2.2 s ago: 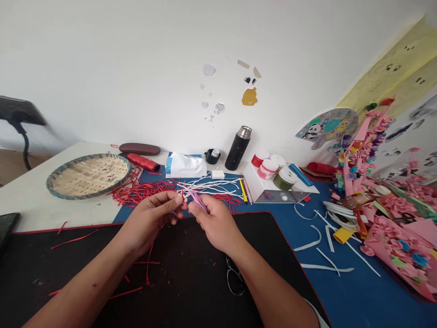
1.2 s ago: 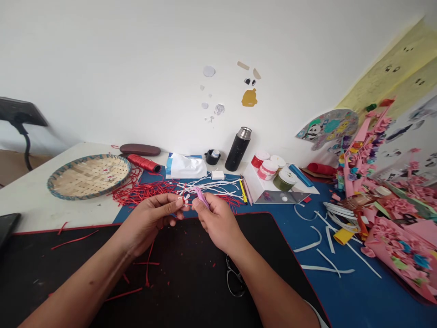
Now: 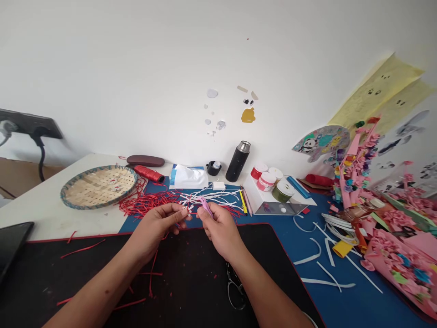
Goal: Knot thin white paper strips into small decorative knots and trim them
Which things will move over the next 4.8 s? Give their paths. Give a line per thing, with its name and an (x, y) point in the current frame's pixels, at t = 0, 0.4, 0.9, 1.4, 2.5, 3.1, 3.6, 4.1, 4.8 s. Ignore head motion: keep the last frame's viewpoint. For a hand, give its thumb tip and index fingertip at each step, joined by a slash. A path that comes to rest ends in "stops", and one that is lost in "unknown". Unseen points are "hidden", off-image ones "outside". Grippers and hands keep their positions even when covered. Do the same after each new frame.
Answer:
small white paper knot: (189, 208) (189, 207) (187, 207) (177, 198) (176, 198) (176, 198) (177, 197) (171, 196) (173, 198)
pink curved tweezers: (206, 207) (207, 206) (208, 207) (202, 227) (193, 240) stops
black-handled metal scissors: (233, 284) (233, 284) (233, 284) (233, 284) (225, 254) (227, 256) (213, 259) (205, 243) (201, 235)
left hand: (192, 210)/(187, 215) (190, 210)/(187, 215) (192, 211)/(187, 215) (177, 199)/(175, 204) (178, 201)/(176, 203) (179, 201)/(174, 204) (178, 200)/(175, 202) (173, 197)/(171, 200) (175, 198)/(173, 204)
right hand: (197, 206)/(201, 219) (198, 205)/(200, 217) (199, 207)/(203, 219) (192, 230)/(201, 241) (237, 286)/(227, 267) (236, 293)/(224, 264) (212, 291)/(212, 268) (206, 281)/(199, 249) (200, 272)/(192, 240)

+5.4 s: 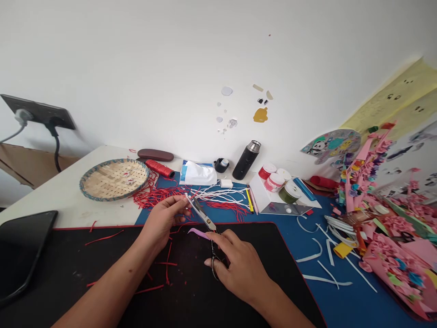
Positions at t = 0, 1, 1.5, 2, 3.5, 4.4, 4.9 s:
small white paper knot: (187, 197) (188, 198) (190, 200) (190, 207) (186, 219) stops
black-handled metal scissors: (212, 229) (213, 228) (212, 230) (213, 233) (209, 244) (209, 245) (208, 247)
left hand: (192, 198)/(188, 203) (194, 200)/(188, 203) (195, 201)/(189, 204) (192, 197)/(190, 193) (195, 209)/(191, 213) stops
right hand: (211, 260)/(203, 233) (212, 256)/(205, 234) (212, 257)/(204, 236) (215, 262)/(207, 240) (212, 273)/(204, 251) (212, 275)/(204, 253) (207, 279)/(200, 258)

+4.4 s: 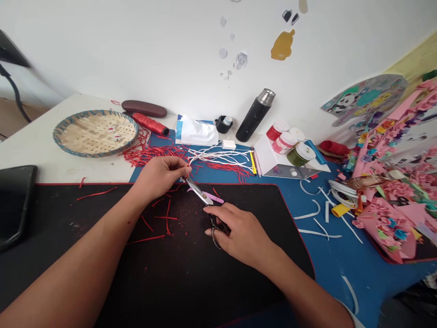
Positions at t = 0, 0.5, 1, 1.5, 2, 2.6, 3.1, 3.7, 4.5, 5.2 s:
small white paper knot: (183, 179) (184, 179) (177, 174) (177, 174) (177, 174) (177, 174) (177, 174) (177, 174) (179, 176) (198, 167)
black-handled metal scissors: (208, 203) (208, 205) (222, 195) (227, 196) (225, 197) (227, 196) (229, 196) (226, 193) (238, 219) (238, 219)
left hand: (193, 168)/(189, 174) (192, 168)/(189, 173) (150, 138)/(147, 137) (168, 145)/(167, 149) (173, 148)/(172, 152) (181, 157)/(176, 154) (183, 164)/(178, 154) (175, 154)/(173, 144) (176, 174)/(180, 172) (195, 165)/(190, 166)
right hand: (211, 229)/(203, 210) (207, 232)/(200, 214) (220, 222)/(214, 208) (227, 218)/(220, 205) (227, 220)/(219, 207) (230, 218)/(221, 205) (238, 221)/(226, 207) (214, 215)/(208, 207) (194, 183)/(188, 185) (199, 177)/(193, 176)

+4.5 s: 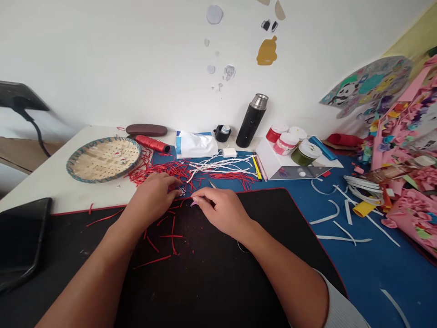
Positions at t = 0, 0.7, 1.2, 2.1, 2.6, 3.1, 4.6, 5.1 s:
small white paper knot: (182, 191) (196, 181) (202, 183) (181, 163) (201, 175) (203, 177) (208, 183) (209, 187)
left hand: (180, 189)/(183, 186) (194, 179)/(191, 180) (201, 182)/(197, 183) (183, 170)/(179, 173) (205, 182)/(195, 185) (208, 186)/(199, 191) (209, 185)/(201, 201) (213, 189)/(200, 204)
right hand: (196, 197)/(191, 199) (200, 190)/(195, 189) (201, 189)/(200, 190) (220, 171)/(217, 177) (215, 174)/(212, 179) (212, 178)/(208, 181) (211, 178)/(208, 180) (209, 183)/(209, 185)

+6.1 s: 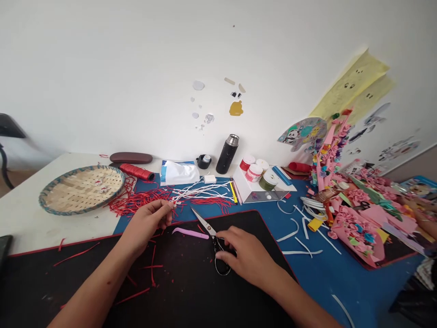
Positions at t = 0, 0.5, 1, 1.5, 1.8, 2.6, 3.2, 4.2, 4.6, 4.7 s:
small white paper knot: (173, 202) (174, 200) (167, 199) (154, 195) (155, 196) (159, 197) (163, 201) stops
black-handled metal scissors: (213, 236) (215, 237) (207, 233) (183, 222) (187, 220) stops
left hand: (179, 202)/(172, 216) (177, 199)/(170, 215) (169, 196)/(163, 213) (155, 194)/(151, 209) (156, 194)/(152, 209) (161, 195)/(156, 209) (165, 199)/(160, 212) stops
right hand: (218, 254)/(213, 240) (227, 259)/(217, 248) (211, 259)/(201, 241) (187, 256)/(180, 225) (191, 253)/(184, 222) (194, 253)/(185, 222) (193, 254)/(184, 224) stops

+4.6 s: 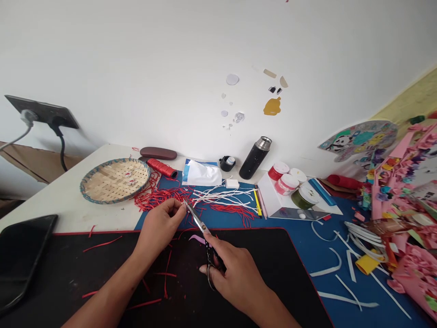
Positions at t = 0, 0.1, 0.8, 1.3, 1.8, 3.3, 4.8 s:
small white paper knot: (186, 204) (186, 204) (184, 203) (190, 203) (197, 209) (204, 218) (200, 218)
black-handled metal scissors: (206, 232) (206, 232) (211, 228) (243, 242) (250, 288) stops
left hand: (188, 204)/(182, 217) (188, 204)/(182, 217) (187, 202)/(181, 214) (192, 201)/(184, 216) (200, 209)/(191, 223) (204, 222)/(206, 213) (204, 215)/(194, 226)
right hand: (206, 269)/(201, 234) (205, 268)/(200, 234) (211, 260)/(207, 227) (247, 272)/(238, 241) (229, 259)/(221, 246) (206, 217)/(205, 222) (202, 221)/(201, 226)

